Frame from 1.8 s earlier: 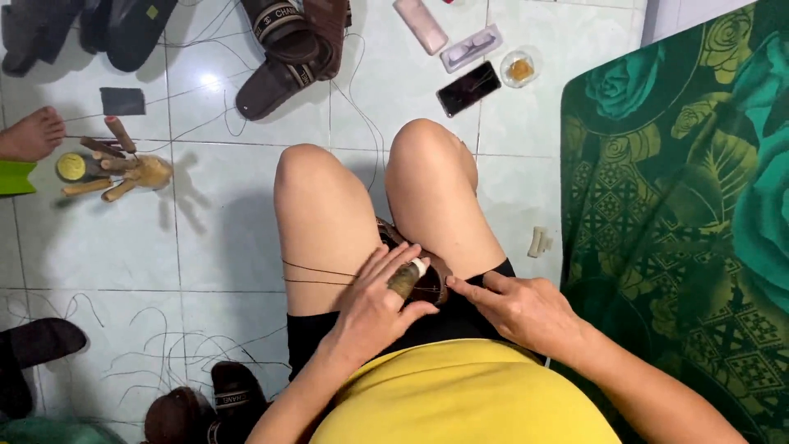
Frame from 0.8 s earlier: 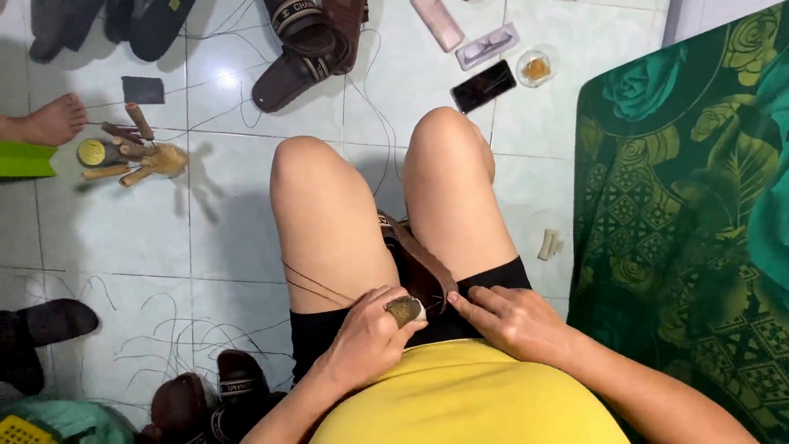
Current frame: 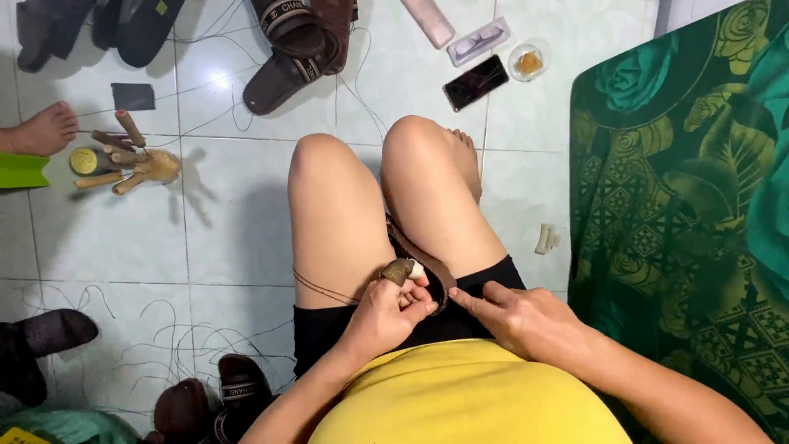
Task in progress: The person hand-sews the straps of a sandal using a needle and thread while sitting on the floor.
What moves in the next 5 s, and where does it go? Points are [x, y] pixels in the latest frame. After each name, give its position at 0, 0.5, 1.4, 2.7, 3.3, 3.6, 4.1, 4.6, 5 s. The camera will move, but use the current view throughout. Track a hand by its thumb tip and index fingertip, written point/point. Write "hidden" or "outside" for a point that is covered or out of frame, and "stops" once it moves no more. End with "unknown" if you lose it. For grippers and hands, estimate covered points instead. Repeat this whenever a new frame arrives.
wooden-handled sewing awl: [470, 303] [490, 304] [473, 298] [476, 272] [521, 309] [535, 306] [459, 278] stops
dark sewing thread: [327, 291] [336, 295] [333, 293] [450, 231] [393, 283] [379, 280] [350, 279] [332, 277] [329, 278]
left hand: [433, 304]/[425, 292] [419, 314]/[414, 304] [421, 296]/[426, 325] [424, 142]/[428, 152] [344, 296]/[364, 296] [330, 282]/[348, 284] [299, 268]/[280, 250] [451, 308]/[430, 256] [452, 307]/[431, 261]
right hand: [492, 318]/[454, 291] [471, 314]/[468, 304] [476, 301]/[462, 309] [456, 293]/[446, 291] [508, 323]/[479, 286] [531, 324]/[505, 280] [485, 298]/[459, 271] [480, 292]/[451, 277] [483, 292]/[454, 281]

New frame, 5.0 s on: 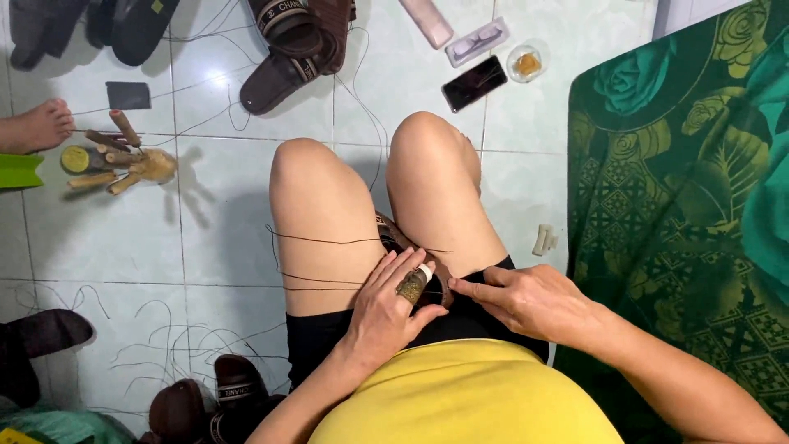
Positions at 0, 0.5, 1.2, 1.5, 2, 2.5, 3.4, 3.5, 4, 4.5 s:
brown slide sandal with lettered strap: [417, 255] [407, 251] [395, 262] [400, 245] [409, 249] [406, 246] [412, 252] stops
wooden-handled sewing awl: [454, 282] [452, 283] hidden hidden hidden hidden [500, 308] [493, 304] [465, 320] [466, 336]
dark sewing thread: [327, 280] [321, 283] [316, 308] [312, 309] [319, 286] [312, 295] [326, 297] [325, 299] [326, 300] [319, 303]
left hand: [451, 310]/[430, 263] [450, 311]/[432, 264] [455, 329]/[414, 333] [444, 313]/[442, 277] [421, 305]/[407, 310] [414, 290]/[416, 294] [414, 317]/[409, 304] [417, 318]/[413, 317] [429, 318]/[426, 328] [441, 321]/[438, 331]
right hand: [482, 295]/[453, 284] [464, 295]/[443, 287] [475, 317]/[460, 311] [472, 319]/[457, 302] [462, 300]/[448, 289] [465, 300]/[442, 289] [479, 325]/[480, 303] [468, 312]/[469, 300] [461, 329]/[457, 316] [455, 343]/[451, 335]

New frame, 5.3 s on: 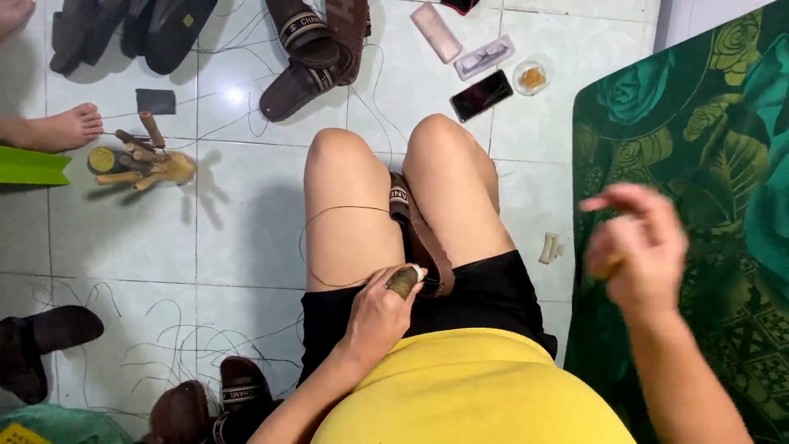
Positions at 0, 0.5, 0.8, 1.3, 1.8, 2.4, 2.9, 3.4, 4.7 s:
brown slide sandal with lettered strap: [420, 237] [418, 224] [420, 225] [417, 231] [405, 197] [414, 228] [412, 220] [409, 211] [417, 218]
wooden-handled sewing awl: [607, 261] [480, 277] [483, 269] [484, 273] [494, 273] [454, 276] hidden hidden hidden
dark sewing thread: [333, 282] [324, 270] [318, 242] [361, 200] [361, 191] [348, 252] [339, 247] [337, 245] [339, 267]
left hand: [417, 283]/[422, 271] [429, 283]/[397, 303] [398, 307]/[379, 318] [428, 126]/[436, 151] [440, 216]/[441, 228] [298, 238]/[281, 227] [447, 293]/[434, 250] [445, 286]/[431, 249] [438, 268]/[428, 259]
right hand: [614, 224]/[611, 191] [467, 286]/[467, 288] [461, 281]/[459, 282] [460, 287]/[454, 286] [466, 290]/[462, 288] [479, 292]/[453, 269] [489, 290]/[461, 279] [467, 278]/[446, 270] [543, 308]/[505, 280]

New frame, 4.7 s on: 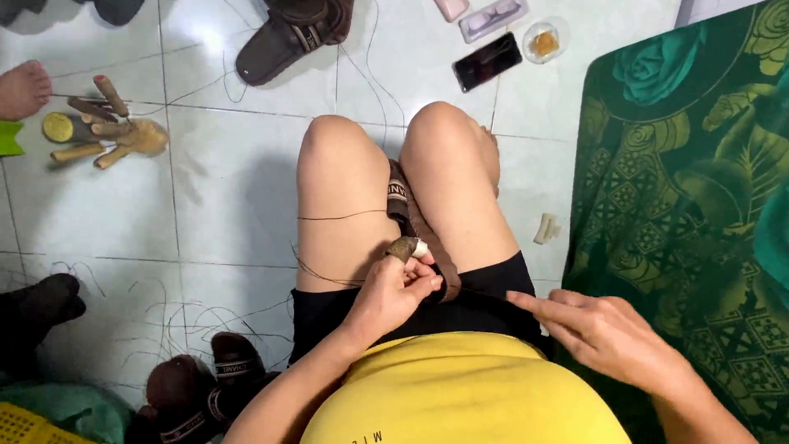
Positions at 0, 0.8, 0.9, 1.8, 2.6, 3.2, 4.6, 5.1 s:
wooden-handled sewing awl: hidden [481, 330] [472, 314] [512, 285] [477, 266] [460, 277] [437, 293] [453, 297]
dark sewing thread: [333, 277] [342, 282] [340, 283] [337, 284] [433, 229] [349, 266] [320, 269] [320, 281]
left hand: [439, 279]/[428, 269] [451, 304]/[427, 320] [442, 300]/[433, 317] [420, 300]/[422, 284] [408, 136]/[416, 148] [258, 241]/[266, 243] [419, 305]/[407, 295] [417, 290]/[417, 292]
right hand: [546, 324]/[509, 293] [461, 328]/[457, 332] [469, 328]/[462, 311] [483, 300]/[480, 261] [451, 282]/[451, 282] [486, 298]/[459, 270] [458, 295]/[441, 287] [456, 303]/[439, 294]

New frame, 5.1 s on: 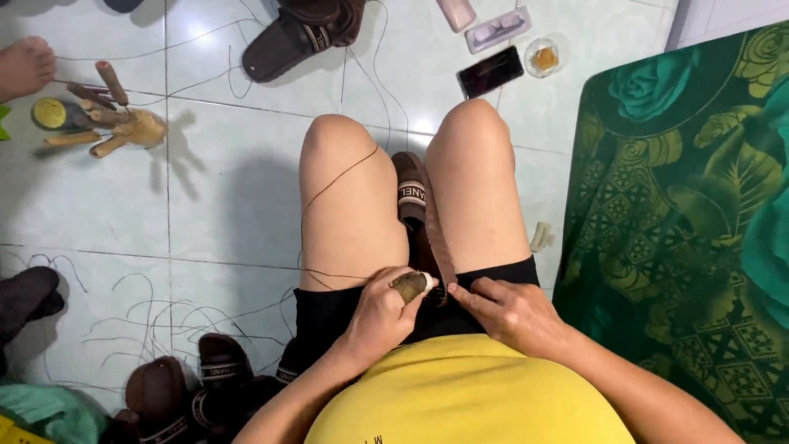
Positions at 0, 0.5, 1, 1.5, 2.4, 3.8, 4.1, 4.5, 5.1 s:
wooden-handled sewing awl: [466, 295] [481, 301] [495, 306] [474, 307] [511, 291] [456, 283] [453, 286] [453, 280] [453, 271]
dark sewing thread: [333, 274] [337, 272] [354, 270] [351, 271] [352, 263] [354, 268] [334, 246] stops
left hand: [430, 286]/[430, 289] [445, 287]/[432, 277] [427, 303]/[422, 296] [441, 306]/[434, 309] [406, 295]/[414, 304] [268, 239]/[268, 245] [419, 286]/[400, 256] [454, 306]/[431, 257] [450, 298]/[432, 252]
right hand: [468, 302]/[451, 292] [527, 317]/[490, 289] [471, 308]/[471, 307] [481, 315]/[466, 302] [483, 304]/[479, 268] [481, 295]/[457, 277] [477, 296]/[450, 280] [484, 295]/[451, 282] [456, 290]/[447, 284]

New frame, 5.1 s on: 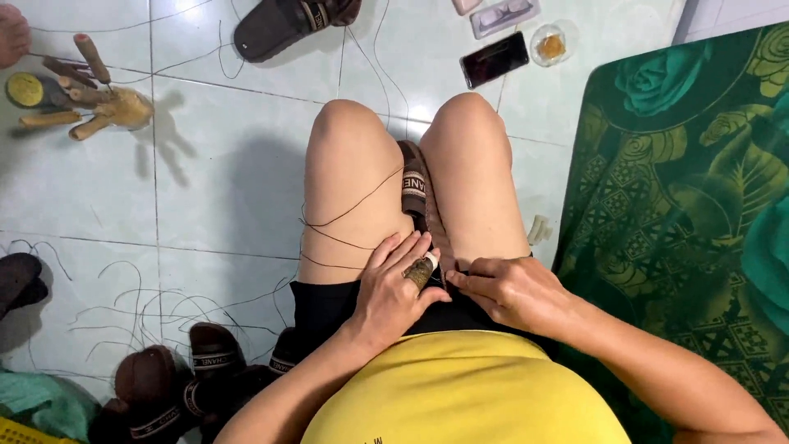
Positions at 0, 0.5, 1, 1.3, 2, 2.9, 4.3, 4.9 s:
brown slide sandal with lettered strap: [423, 212] [425, 219] [428, 220] [433, 221] [430, 225] [432, 230] [430, 216] [430, 219]
wooden-handled sewing awl: [459, 270] [464, 275] [448, 284] [460, 295] [492, 324] [553, 262] [509, 272] [463, 273]
dark sewing thread: [335, 239] [329, 259] [333, 261] [342, 267] [352, 271] [352, 273] [393, 265] [339, 261]
left hand: [455, 298]/[437, 250] [439, 308]/[447, 306] [436, 292]/[434, 294] [443, 280]/[440, 266] [459, 298]/[443, 305] [429, 289]/[430, 282] [333, 248]/[341, 255] [448, 289]/[423, 241]
right hand: [461, 290]/[452, 283] [468, 290]/[457, 283] [476, 295]/[457, 282] [552, 312]/[515, 281] [472, 332]/[468, 326] [520, 273]/[524, 241] [518, 281]/[490, 263] [484, 284]/[453, 274]

